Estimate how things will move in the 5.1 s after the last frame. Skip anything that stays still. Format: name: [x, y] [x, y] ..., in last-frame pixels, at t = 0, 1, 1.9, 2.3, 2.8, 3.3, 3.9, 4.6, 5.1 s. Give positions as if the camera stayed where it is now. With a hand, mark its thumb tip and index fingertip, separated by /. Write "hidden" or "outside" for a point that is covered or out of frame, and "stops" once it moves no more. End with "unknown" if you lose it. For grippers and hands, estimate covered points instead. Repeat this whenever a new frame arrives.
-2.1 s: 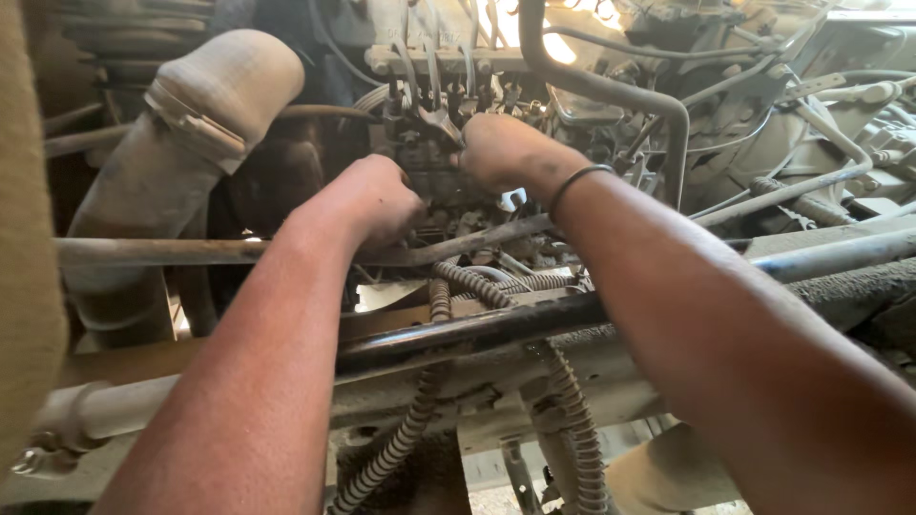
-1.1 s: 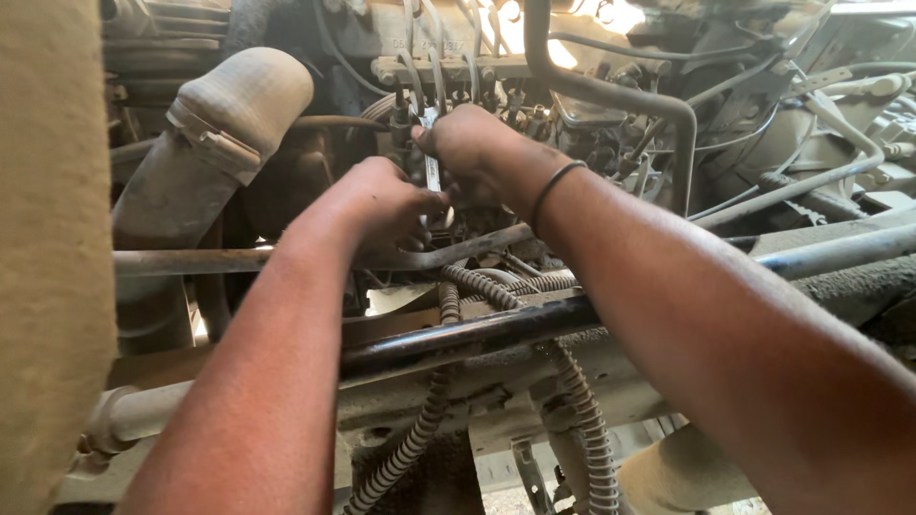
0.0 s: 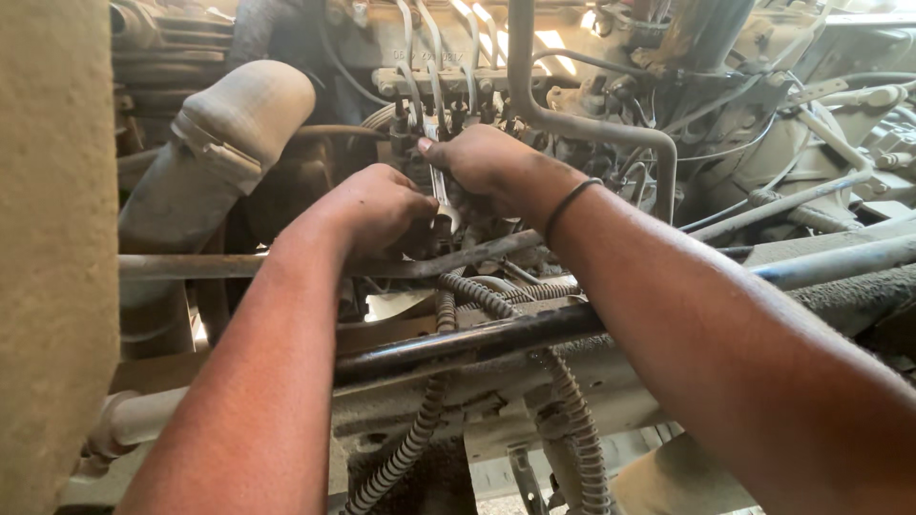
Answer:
silver open-end wrench: [437, 179] [444, 174] [439, 175] [465, 173] [445, 178] [424, 172] [435, 181] stops
left hand: [433, 210]/[426, 227] [455, 216]/[445, 226] [449, 220]/[436, 224] [488, 243]/[455, 224] [460, 245]/[446, 227] [424, 225]/[410, 210] [439, 254]/[413, 242] [454, 233]/[414, 222] [453, 242]/[433, 216]
right hand: [422, 142]/[445, 183] [432, 142]/[446, 173] [424, 148]/[456, 180] [442, 149]/[474, 178] [429, 156]/[466, 180] [414, 141]/[432, 186] [419, 187]/[445, 210] [418, 179]/[448, 201] [412, 186]/[437, 197]

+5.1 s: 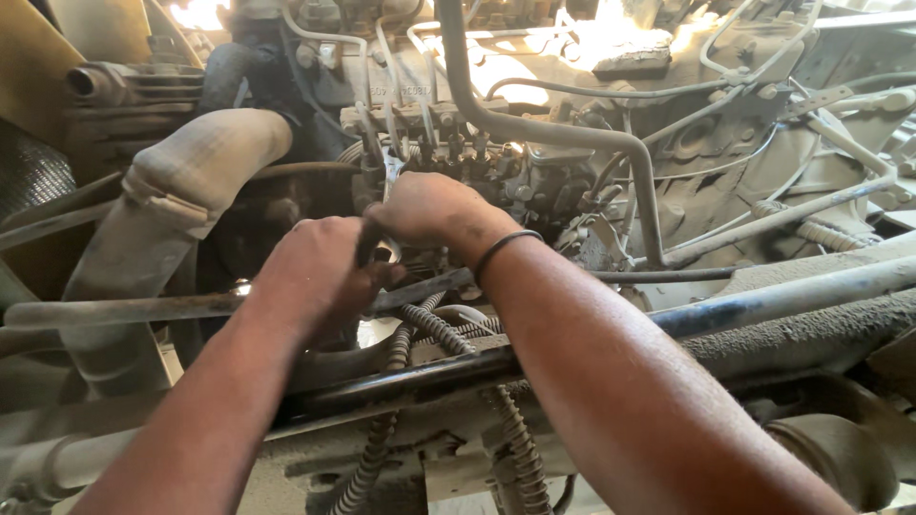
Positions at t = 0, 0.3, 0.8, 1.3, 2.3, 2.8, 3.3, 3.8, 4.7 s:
silver open-end wrench: [389, 209] [399, 206] [467, 162] [454, 163] [454, 171] [455, 161] [453, 166] [453, 166] [428, 210]
left hand: [401, 273]/[385, 247] [408, 273]/[391, 250] [417, 280]/[362, 280] [409, 254]/[380, 259] [395, 148]/[409, 138] [401, 162]/[414, 152] [390, 163]/[405, 149] [393, 165]/[405, 146] [381, 153]/[387, 159]
right hand: [373, 216]/[403, 225] [374, 231]/[403, 236] [501, 156]/[501, 158] [464, 171]/[461, 169] [461, 169]/[460, 173] [467, 164]/[465, 168] [465, 172]/[464, 169] [464, 168]/[464, 167] [413, 207]/[442, 204]

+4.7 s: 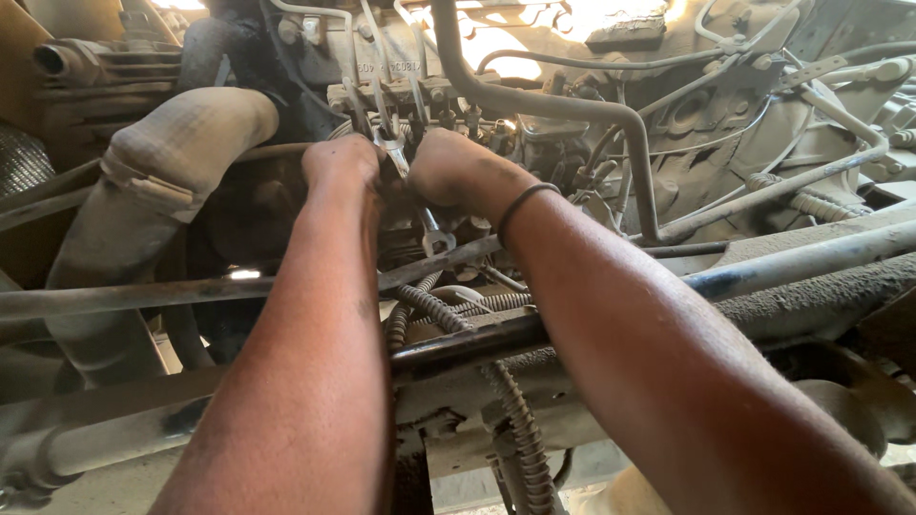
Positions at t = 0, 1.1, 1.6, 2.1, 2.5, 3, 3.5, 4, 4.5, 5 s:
silver open-end wrench: [415, 195] [411, 189] [447, 159] [450, 149] [448, 140] [446, 142] [442, 143] [444, 141] [419, 184] [409, 188]
left hand: [365, 137]/[370, 143] [372, 159]/[366, 160] [375, 145]/[374, 143] [374, 148]/[378, 136] [369, 137]/[386, 123] [365, 134]/[386, 125] [366, 133]/[388, 121] [360, 130]/[375, 122] [361, 131]/[371, 138] [367, 127]/[370, 139]
right hand: [399, 192]/[429, 188] [406, 192]/[414, 203] [459, 181]/[460, 172] [463, 160]/[462, 155] [465, 145]/[465, 142] [466, 144]/[466, 140] [460, 115]/[459, 135] [455, 132]/[454, 142] [410, 191]/[426, 199] [406, 190]/[419, 208]

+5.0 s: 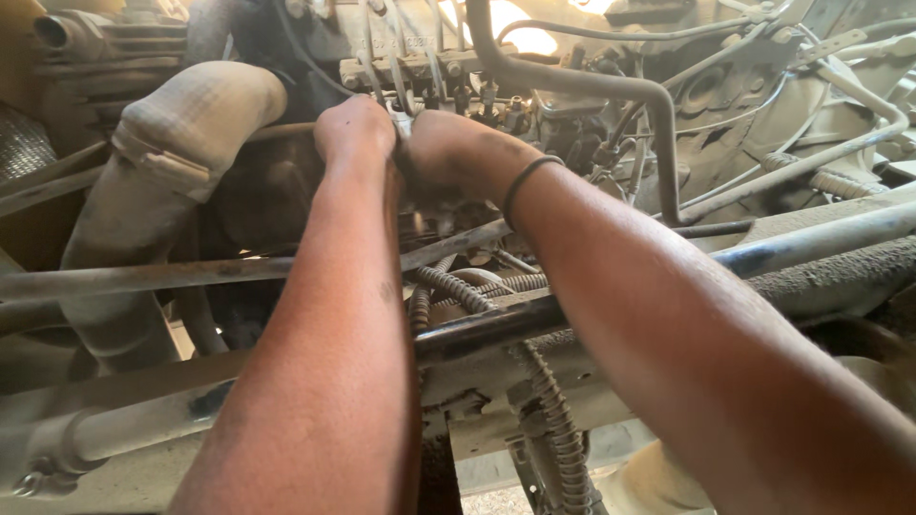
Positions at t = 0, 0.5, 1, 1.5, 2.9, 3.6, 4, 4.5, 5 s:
silver open-end wrench: [412, 169] [453, 121] [447, 157] [413, 175] [442, 150] [405, 172] [401, 168] [407, 168] [461, 125]
left hand: [367, 106]/[369, 119] [363, 93]/[381, 102] [359, 83]/[380, 86] [354, 92]/[371, 109] [373, 112]/[384, 118] [374, 126]/[370, 137] [376, 128]/[367, 139] [391, 129]/[376, 145] [382, 116]/[379, 137]
right hand: [410, 170]/[423, 189] [468, 137]/[469, 132] [438, 171]/[459, 160] [402, 175]/[412, 195] [418, 153]/[448, 143] [433, 234]/[411, 218] [427, 235]/[419, 209] [392, 188]/[426, 210] [484, 135]/[479, 132]

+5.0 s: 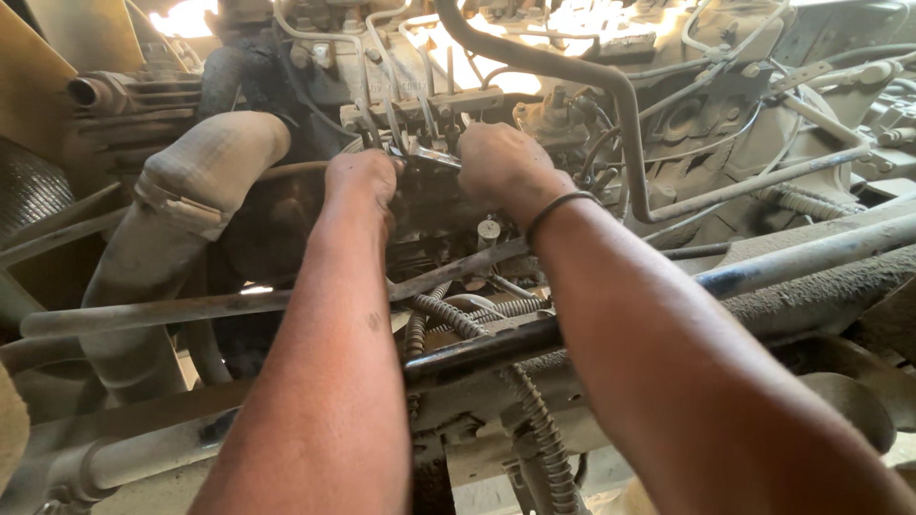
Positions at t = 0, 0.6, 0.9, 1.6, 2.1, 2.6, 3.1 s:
silver open-end wrench: [457, 163] [457, 168] [456, 157] [432, 191] [407, 200] stops
left hand: [384, 156]/[381, 174] [383, 154]/[380, 172] [383, 156]/[377, 174] [395, 173]/[379, 184] [386, 160]/[372, 174] stops
right hand: [478, 172]/[474, 168] [449, 178]/[469, 174] [453, 171]/[470, 169] [429, 216]/[452, 209] [400, 231]/[430, 244] [397, 222]/[424, 238] [395, 223]/[417, 240]

